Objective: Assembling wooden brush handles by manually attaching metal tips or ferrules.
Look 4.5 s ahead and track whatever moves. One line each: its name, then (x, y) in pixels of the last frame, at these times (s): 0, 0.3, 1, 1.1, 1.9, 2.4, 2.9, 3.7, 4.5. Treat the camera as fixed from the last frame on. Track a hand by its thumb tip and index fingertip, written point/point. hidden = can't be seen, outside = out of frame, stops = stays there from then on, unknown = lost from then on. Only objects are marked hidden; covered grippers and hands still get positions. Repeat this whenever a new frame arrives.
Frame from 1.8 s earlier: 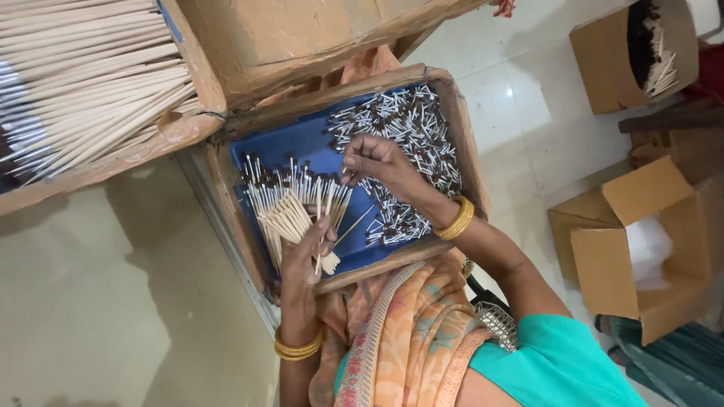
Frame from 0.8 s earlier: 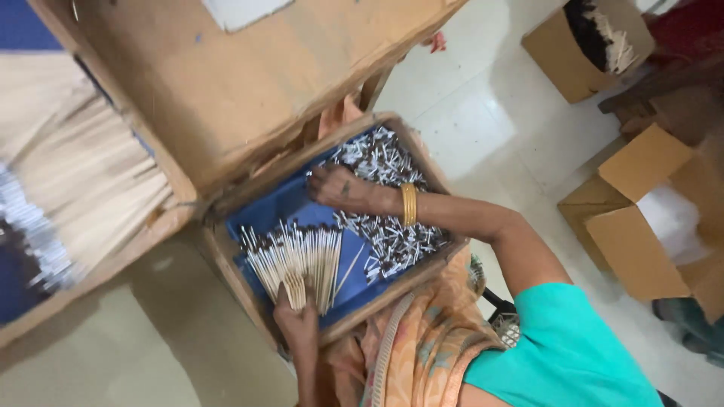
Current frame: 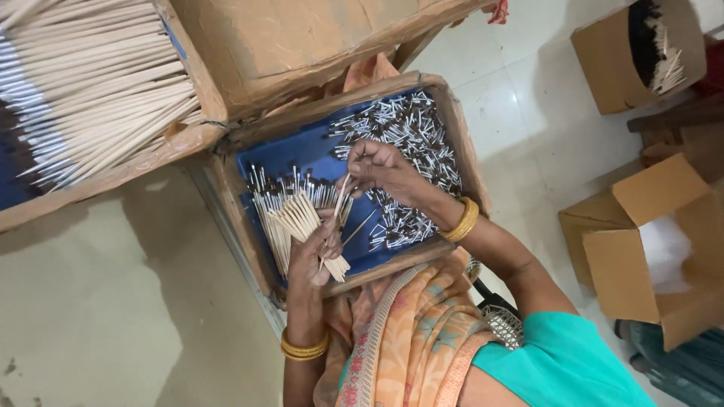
bundle of wooden brush handles: (308, 230) (323, 229) (290, 233) (293, 234) (301, 232) (310, 238) (295, 234) (317, 232) (302, 229)
thin wooden brush handle: hidden hidden hidden (313, 211) (339, 213) hidden hidden hidden hidden
thin wooden brush handle: hidden hidden hidden hidden hidden hidden (310, 210) (338, 209) hidden
left hand: (330, 223)/(332, 213) (330, 227)/(326, 215) (307, 230)/(307, 222) (314, 229)/(312, 222) (331, 234)/(329, 225) (320, 241)/(316, 229) (316, 230)/(315, 226) (330, 231)/(326, 224) (326, 229)/(326, 216)
right hand: (355, 164)/(353, 166) (349, 175)/(350, 176) (340, 209)/(327, 202) (337, 196)/(332, 190) (351, 180)/(353, 181) (348, 160)/(341, 151) (345, 146)/(346, 139) (341, 182)/(343, 184) (344, 169)/(343, 170)

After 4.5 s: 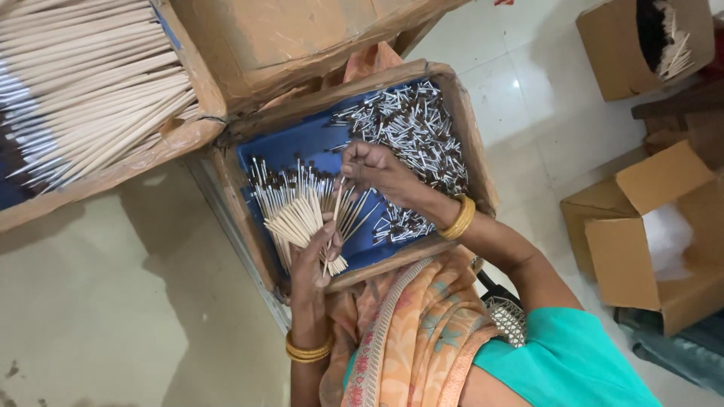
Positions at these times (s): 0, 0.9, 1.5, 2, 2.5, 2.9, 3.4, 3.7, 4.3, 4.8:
bundle of wooden brush handles: (304, 228) (334, 238) (285, 233) (284, 230) (287, 232) (317, 223) (366, 228) (325, 236) (308, 228) (317, 228)
thin wooden brush handle: hidden hidden hidden hidden hidden hidden hidden hidden (329, 208) (349, 213)
metal ferrule with bristles: (343, 177) (346, 181) (323, 176) (323, 176) (323, 176) hidden hidden hidden hidden hidden
left hand: (329, 227)/(329, 215) (333, 236)/(327, 220) (307, 224)/(300, 217) (307, 222)/(303, 218) (311, 222)/(305, 218) (333, 226)/(332, 220) (355, 238)/(357, 209) (320, 254)/(318, 227) (331, 226)/(332, 220) (344, 228)/(342, 221)
right hand: (347, 167)/(346, 169) (342, 180)/(346, 181) (456, 229)/(436, 192) (467, 211)/(459, 189) (473, 213)/(468, 191) (386, 212)/(373, 178) (345, 156)/(338, 138) (345, 156)/(341, 146) (360, 165)/(357, 165) (359, 181)/(362, 182)

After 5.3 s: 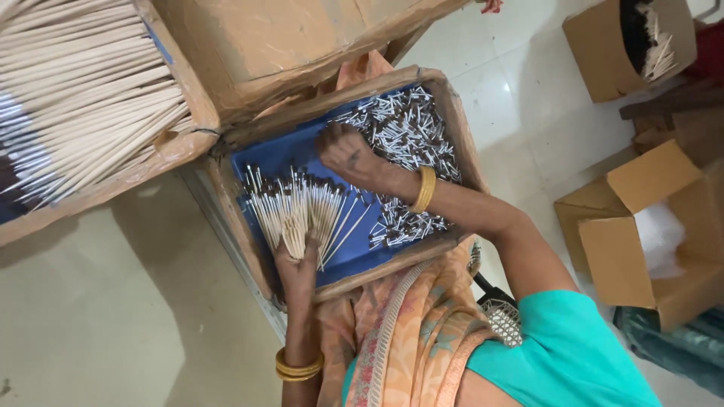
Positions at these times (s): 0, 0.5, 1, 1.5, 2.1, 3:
bundle of wooden brush handles: (295, 234) (303, 234) (316, 240) (288, 235) (300, 233) (290, 233)
thin wooden brush handle: hidden hidden hidden (315, 210) (331, 211) hidden
metal ferrule with bristles: hidden hidden hidden (321, 176) (336, 188) hidden
left hand: (313, 236)/(309, 229) (326, 230)/(327, 220) (320, 242)/(314, 228) (316, 231)/(317, 224) (332, 233)/(329, 227) (319, 226)/(314, 220)
right hand: (327, 159)/(326, 151) (345, 170)/(343, 175) (325, 180)/(334, 181) (322, 167)/(321, 166) (335, 185)/(340, 187) (344, 149)/(346, 143)

